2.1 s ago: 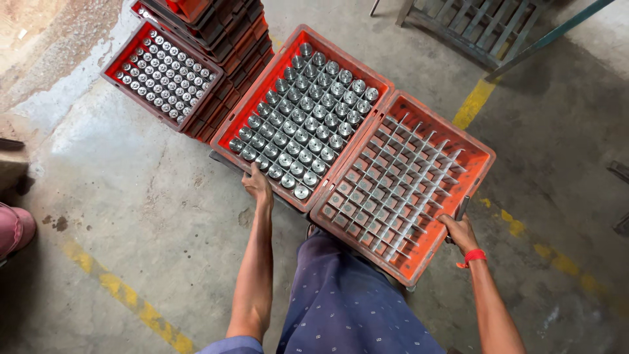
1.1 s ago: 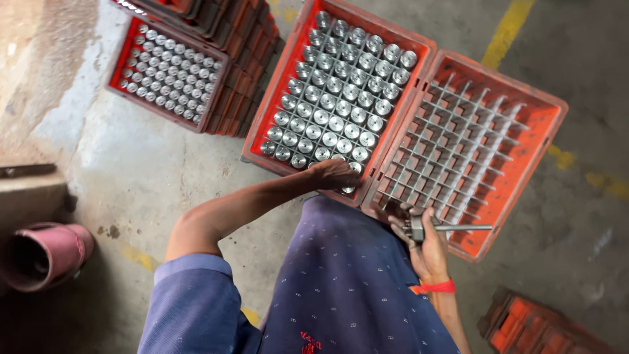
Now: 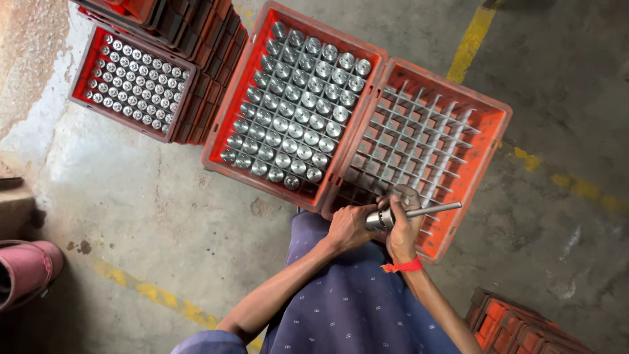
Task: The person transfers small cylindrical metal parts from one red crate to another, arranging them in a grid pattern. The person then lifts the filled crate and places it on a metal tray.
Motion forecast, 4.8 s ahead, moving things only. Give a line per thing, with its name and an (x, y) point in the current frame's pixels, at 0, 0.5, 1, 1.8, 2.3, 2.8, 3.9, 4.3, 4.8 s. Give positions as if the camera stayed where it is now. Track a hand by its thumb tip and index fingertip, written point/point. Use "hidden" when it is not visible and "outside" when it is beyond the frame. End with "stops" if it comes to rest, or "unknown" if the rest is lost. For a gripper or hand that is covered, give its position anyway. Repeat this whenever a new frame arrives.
metal pin gauge with rod handle: (401, 216) (426, 210) (416, 227) (395, 214) (406, 218) (403, 219) (402, 219) (410, 222) (421, 221)
cylindrical metal part: (375, 221) (359, 212) (342, 203) stops
cylindrical metal part: (313, 175) (313, 175) (313, 175) (357, 195) (386, 226) hidden hidden (360, 210) (360, 210)
cylindrical metal part: (319, 159) (319, 159) (319, 159) (319, 159) (319, 159) (319, 159) (362, 199) (392, 228) (383, 222)
left hand: (382, 234)/(381, 210) (339, 216)/(341, 204) (303, 189)/(300, 178) (362, 207)/(362, 193) (391, 243)/(381, 224) (346, 223)/(355, 211) (367, 207)/(368, 187) (392, 238)/(391, 220) (360, 222)/(371, 216)
right hand: (392, 196)/(394, 188) (424, 195)/(423, 190) (415, 213)/(414, 206) (392, 197)/(393, 190) (396, 204)/(394, 197) (400, 206)/(399, 200) (399, 204)/(399, 198) (404, 206)/(404, 200) (421, 206)/(421, 203)

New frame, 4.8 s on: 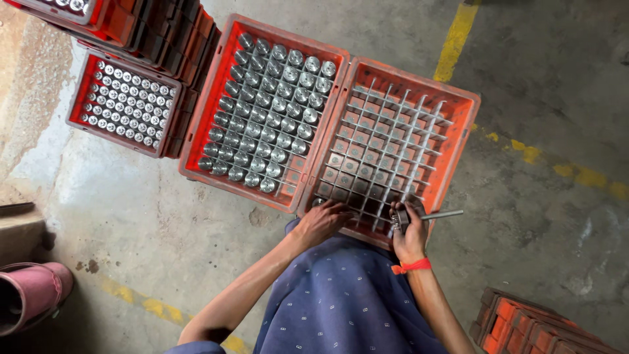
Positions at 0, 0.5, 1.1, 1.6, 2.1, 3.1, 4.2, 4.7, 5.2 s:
metal pin gauge with rod handle: (409, 219) (394, 226) (390, 225) (394, 222) (422, 213) (395, 226) (424, 221) (409, 229) (399, 235)
cylindrical metal part: (299, 147) (299, 147) (306, 160) (374, 227) (373, 226) stops
cylindrical metal part: (305, 131) (305, 131) (305, 131) (305, 131) (305, 131) (288, 142) hidden (388, 227) (388, 227)
cylindrical metal part: (311, 116) (311, 116) (311, 116) (311, 116) (311, 116) (311, 116) (311, 116) (311, 116) (295, 117)
left hand: (345, 224)/(356, 217) (302, 161)/(300, 144) (321, 165)/(320, 161) (381, 243)/(375, 228) (361, 232)/(375, 220) (300, 158)/(292, 139) (369, 237)/(390, 226) (313, 138)/(309, 124) (304, 136)/(300, 118)
right hand: (408, 204)/(407, 201) (394, 212)/(393, 205) (389, 211)/(388, 203) (386, 205)/(384, 199) (422, 200)/(422, 192) (392, 212)/(391, 206) (423, 208)/(424, 200) (409, 215)/(408, 208) (398, 220)/(397, 212)

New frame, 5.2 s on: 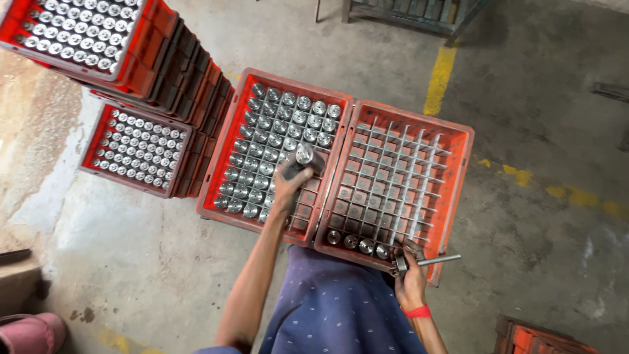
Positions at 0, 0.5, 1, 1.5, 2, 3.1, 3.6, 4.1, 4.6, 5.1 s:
metal pin gauge with rod handle: (408, 264) (398, 246) (442, 251) (440, 266) (414, 263) (395, 242) (411, 247) (411, 261) (409, 260) (394, 242)
cylindrical metal part: (304, 156) (376, 254) (404, 261) (417, 262) stops
cylindrical metal part: (324, 140) (324, 140) (324, 140) (324, 140) (325, 139) (373, 253) (336, 221) stops
cylindrical metal part: (329, 125) (329, 125) (329, 125) (329, 125) (329, 125) (329, 125) (329, 125) (329, 125) (325, 153) (372, 250)
left hand: (313, 173)/(307, 157) (381, 269)/(379, 249) (399, 272)/(406, 248) (332, 197)/(337, 183) (331, 146)/(323, 129) (379, 269)/(370, 242) (336, 239)/(343, 222) (331, 134)/(325, 110) (343, 165)/(334, 153) (377, 263)/(376, 245)
right hand: (406, 249)/(404, 241) (394, 232)/(393, 227) (440, 236)/(440, 230) (438, 250)/(438, 243) (413, 250)/(413, 242) (389, 227)/(387, 224) (407, 234)/(406, 227) (407, 247)/(407, 239) (405, 248)/(404, 239) (389, 226)/(389, 221)

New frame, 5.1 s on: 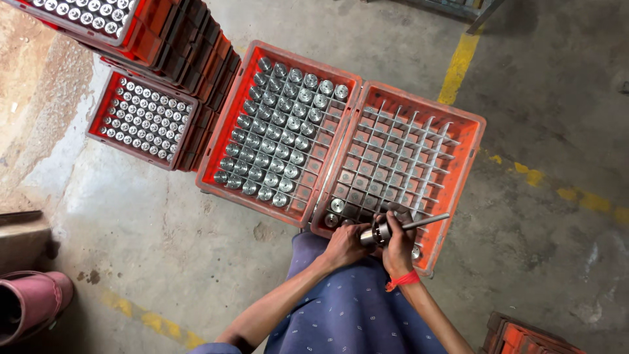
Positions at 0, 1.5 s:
metal pin gauge with rod handle: (393, 230) (407, 256)
cylindrical metal part: (371, 236) (356, 212)
left hand: (373, 250)/(375, 231) (346, 96)/(340, 80)
right hand: (389, 213)/(390, 209) (408, 242)/(408, 235)

